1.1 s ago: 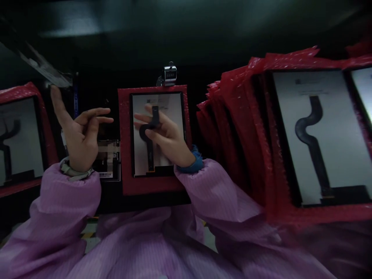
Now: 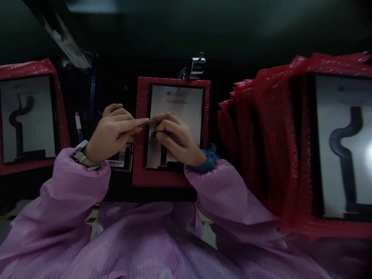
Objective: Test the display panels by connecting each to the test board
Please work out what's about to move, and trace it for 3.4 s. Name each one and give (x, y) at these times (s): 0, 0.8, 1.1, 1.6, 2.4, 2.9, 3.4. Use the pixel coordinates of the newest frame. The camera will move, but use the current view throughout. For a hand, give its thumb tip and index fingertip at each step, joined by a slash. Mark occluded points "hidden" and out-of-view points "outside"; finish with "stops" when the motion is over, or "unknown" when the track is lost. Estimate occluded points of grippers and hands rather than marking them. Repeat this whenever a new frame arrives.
left hand: (141, 127)/(145, 128) (146, 137)/(143, 144) (147, 136)/(143, 144) (148, 138)/(142, 143) (151, 138)/(148, 138) (103, 137)/(112, 132) (122, 164)/(129, 151)
right hand: (157, 133)/(160, 141) (155, 138)/(157, 144) (154, 138)/(155, 144) (153, 137)/(154, 141) (154, 139)/(153, 141) (169, 130)/(162, 115) (182, 169)/(190, 152)

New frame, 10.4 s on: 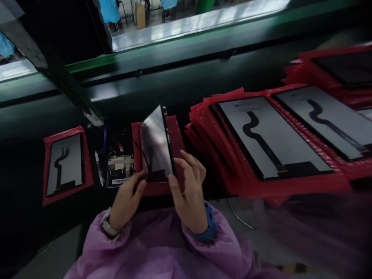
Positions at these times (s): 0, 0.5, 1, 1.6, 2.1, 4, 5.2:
display panel with black flex cable: (157, 145) (124, 154) (132, 158) (150, 149) (142, 154) (126, 146) (136, 145)
left hand: (144, 179)/(146, 171) (110, 140)/(115, 127) unknown
right hand: (171, 175)/(171, 161) (136, 171)/(141, 153) (130, 187)/(125, 148) (143, 185)/(140, 147) (138, 185)/(131, 152) (141, 162)/(139, 141) (127, 180)/(133, 129)

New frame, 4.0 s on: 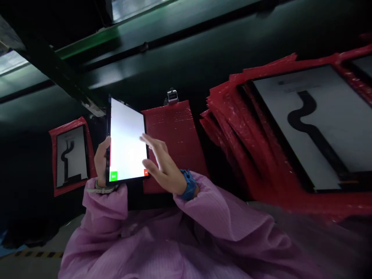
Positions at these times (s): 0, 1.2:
display panel with black flex cable: (127, 141) (135, 141)
left hand: (108, 136)/(121, 137) (102, 149)/(118, 141)
right hand: (143, 161)/(141, 135) (124, 188)/(125, 130)

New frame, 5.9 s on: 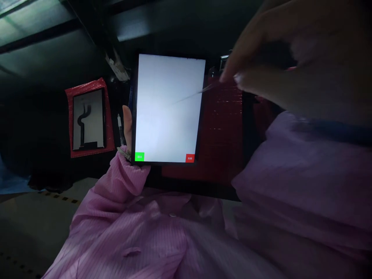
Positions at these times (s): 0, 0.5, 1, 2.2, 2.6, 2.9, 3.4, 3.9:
display panel with black flex cable: hidden hidden (171, 112) (167, 115) (166, 115) (163, 116) (194, 135) (195, 137)
clear protective film: (201, 116) (212, 127) (192, 122) hidden hidden hidden hidden hidden
right hand: (234, 63)/(214, 72) (252, 21)/(246, 49) (214, 53)/(208, 51) (173, 126)/(212, 70) (170, 129)/(194, 78) (210, 100)/(219, 65) (184, 121)/(181, 93) (194, 128)/(190, 100)

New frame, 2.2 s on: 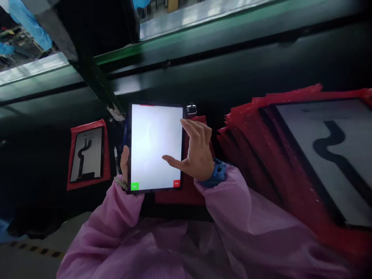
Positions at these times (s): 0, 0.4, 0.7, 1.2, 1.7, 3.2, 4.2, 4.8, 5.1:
display panel with black flex cable: (156, 147) (156, 147) (154, 148) (177, 162) (180, 164) (179, 163) (186, 148) (185, 152) (185, 151)
left hand: (125, 145)/(151, 142) (123, 147)/(144, 142) (127, 143)/(144, 144) (185, 156)/(188, 148) (146, 180)/(147, 172) (151, 187)/(155, 174) (158, 189)/(161, 174) (150, 146)/(152, 145) (157, 156)/(156, 158)
right hand: (161, 156)/(180, 121) (160, 158)/(171, 124) (184, 137)/(186, 116) (170, 152)/(165, 132) (177, 157)/(173, 136) (187, 154)/(170, 135) (203, 135)/(200, 109) (159, 152)/(156, 152) (162, 157)/(160, 160)

